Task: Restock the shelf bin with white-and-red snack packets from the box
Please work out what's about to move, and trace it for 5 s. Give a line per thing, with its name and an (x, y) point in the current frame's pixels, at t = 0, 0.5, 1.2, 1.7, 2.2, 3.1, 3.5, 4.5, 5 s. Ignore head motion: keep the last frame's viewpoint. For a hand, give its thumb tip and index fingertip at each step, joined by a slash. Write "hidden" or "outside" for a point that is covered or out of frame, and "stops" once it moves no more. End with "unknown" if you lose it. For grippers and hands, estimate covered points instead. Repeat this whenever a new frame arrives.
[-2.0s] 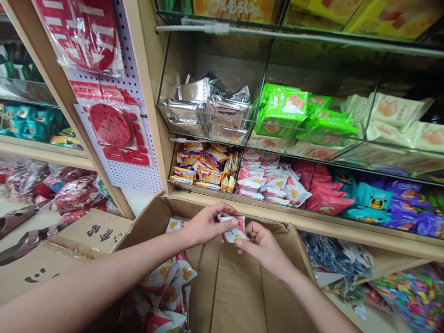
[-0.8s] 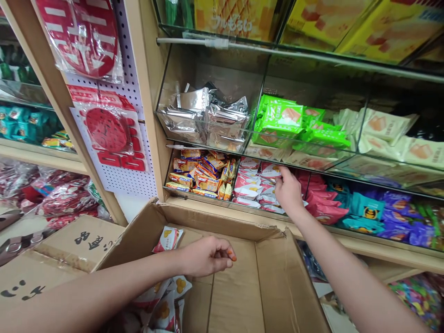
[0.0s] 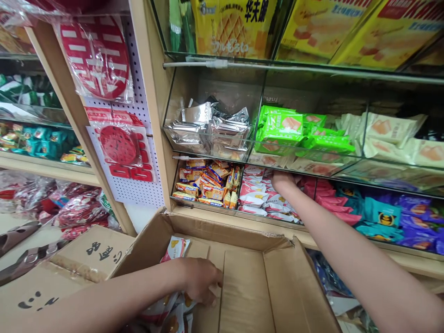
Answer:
white-and-red snack packet: (190, 298) (191, 298) (241, 246) (244, 256) (269, 243) (292, 183) hidden hidden hidden
white-and-red snack packet: hidden hidden (172, 323) (172, 323) (172, 323) (172, 323) (172, 323) (172, 323) (186, 318)
left hand: (214, 309)/(224, 290) (203, 316)/(188, 294) (236, 228)/(231, 232) (245, 260)/(243, 242) (239, 250)/(242, 233) (231, 284)/(237, 280) (226, 291)/(234, 285) (213, 307)/(224, 291) unknown
right hand: (269, 173)/(271, 169) (276, 183)/(278, 181) (248, 251)/(244, 247) (254, 257)/(253, 243) (279, 245)/(287, 227) (302, 188)/(299, 183) (300, 183)/(298, 188) unknown

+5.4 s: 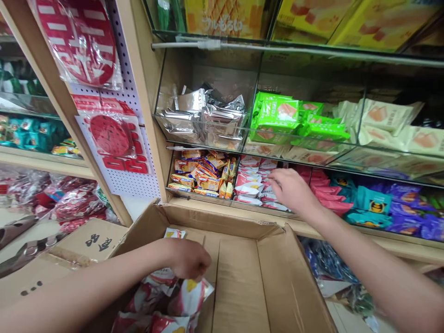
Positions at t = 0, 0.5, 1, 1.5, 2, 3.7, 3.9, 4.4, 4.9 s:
white-and-red snack packet: (190, 296) (226, 232) (229, 224) (234, 236) (291, 190) hidden hidden hidden hidden
white-and-red snack packet: (167, 272) (167, 272) (167, 272) (167, 272) (167, 272) (167, 272) (167, 272) (167, 272) (177, 273)
left hand: (197, 278)/(196, 277) (224, 222)/(218, 221) (234, 244)/(231, 223) (233, 247)/(236, 235) (216, 217)/(222, 210) (210, 224)/(215, 213) (212, 224)/(216, 213) (216, 229)/(218, 231) (170, 304)/(184, 278)
right hand: (269, 181)/(265, 181) (229, 236)/(229, 231) (243, 225)/(235, 223) (246, 232)/(251, 218) (296, 199)/(305, 181) (276, 161)/(272, 155) unknown

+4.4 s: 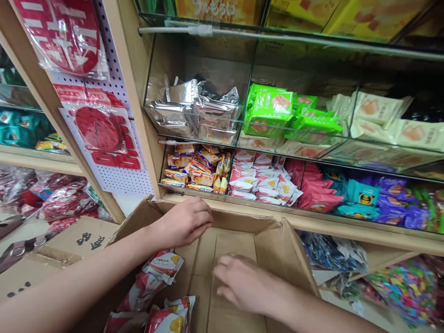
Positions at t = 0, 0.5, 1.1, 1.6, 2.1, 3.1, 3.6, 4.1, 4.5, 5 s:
white-and-red snack packet: hidden hidden (209, 283) (226, 236) (224, 245) (278, 168) (273, 163) hidden hidden hidden
white-and-red snack packet: (167, 322) (167, 322) (167, 322) (167, 322) (167, 322) (167, 322) (167, 322) (167, 322) (201, 318) (220, 248)
white-and-red snack packet: (165, 265) (173, 267) (180, 269) (180, 273) stops
left hand: (210, 225)/(213, 227) (164, 301)/(179, 275) (188, 273)/(196, 257) (225, 251)/(227, 238) (223, 251)/(226, 244) (225, 250)/(226, 243) (221, 268)/(226, 260) (207, 290)/(218, 275) (199, 326)/(217, 307) (223, 246)/(218, 237)
right hand: (220, 288)/(219, 279) outside/(174, 302) (212, 275)/(220, 273) (238, 233)/(243, 238) (232, 248)/(233, 228) (281, 173)/(287, 162) (274, 165)/(275, 164) (267, 163)/(267, 164) (269, 169)/(270, 167) (235, 242)/(237, 223)

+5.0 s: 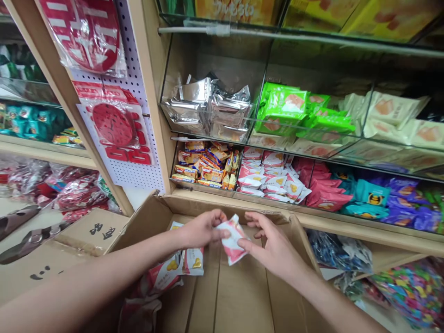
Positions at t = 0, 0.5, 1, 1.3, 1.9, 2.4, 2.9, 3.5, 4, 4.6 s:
white-and-red snack packet: (233, 239) (241, 226) (275, 195) (261, 157) (250, 156) stops
white-and-red snack packet: (194, 261) (194, 261) (194, 261) (194, 261) (194, 261) (194, 261) (204, 292) (237, 231) (304, 172) (297, 166)
left hand: (232, 239)/(227, 231) (236, 221)/(229, 207) (233, 218)/(231, 209) (232, 238)/(230, 233) (213, 253)/(218, 250) (190, 259)/(196, 241) (209, 281)/(204, 271) (229, 218)/(227, 222) (234, 231)/(230, 229) (231, 256)/(229, 253)
right hand: (244, 236)/(245, 218) (252, 222)/(254, 229) (276, 197)/(276, 188) (262, 161)/(265, 158) (252, 160)/(256, 163) (259, 164)/(257, 168) (240, 222)/(234, 220) (240, 229)/(236, 229) (307, 180)/(313, 173) (297, 170)/(309, 167)

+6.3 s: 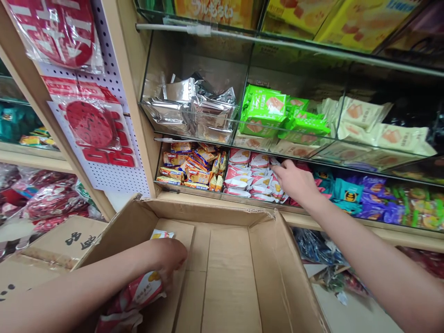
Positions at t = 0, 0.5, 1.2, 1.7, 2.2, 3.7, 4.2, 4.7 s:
white-and-red snack packet: (162, 237) (167, 243) (174, 252) (223, 246) (232, 228) (275, 166) hidden hidden
left hand: (181, 287)/(180, 273) (159, 252)/(173, 235) (181, 253)/(184, 242) (222, 221)/(220, 230) (226, 221)/(215, 218) (224, 275)/(224, 268) (168, 317)/(166, 288) (175, 295)/(178, 271)
right hand: (280, 172)/(273, 165) (290, 172)/(285, 174) (259, 211)/(254, 206) (235, 237)/(229, 243) (237, 242)/(249, 218) (283, 166)/(281, 171) (272, 178)/(274, 172) (236, 227)/(236, 233)

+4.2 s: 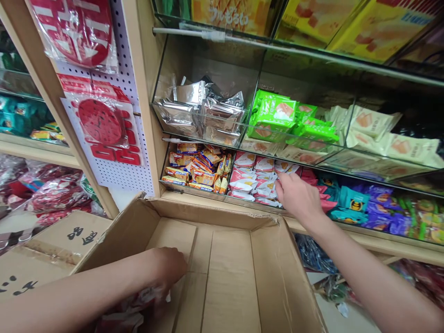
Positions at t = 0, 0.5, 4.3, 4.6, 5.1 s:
white-and-red snack packet: (153, 296) (157, 283) hidden hidden hidden
white-and-red snack packet: (128, 298) (128, 298) (229, 230) (235, 235) (238, 239)
left hand: (169, 318)/(168, 288) (176, 295)/(180, 271) (226, 232)/(225, 215) (230, 256)/(235, 225) (229, 234)/(229, 214)
right hand: (278, 182)/(280, 176) (241, 230)/(240, 236) (250, 236)/(251, 227) (238, 240)/(236, 229) (242, 244)/(240, 230)

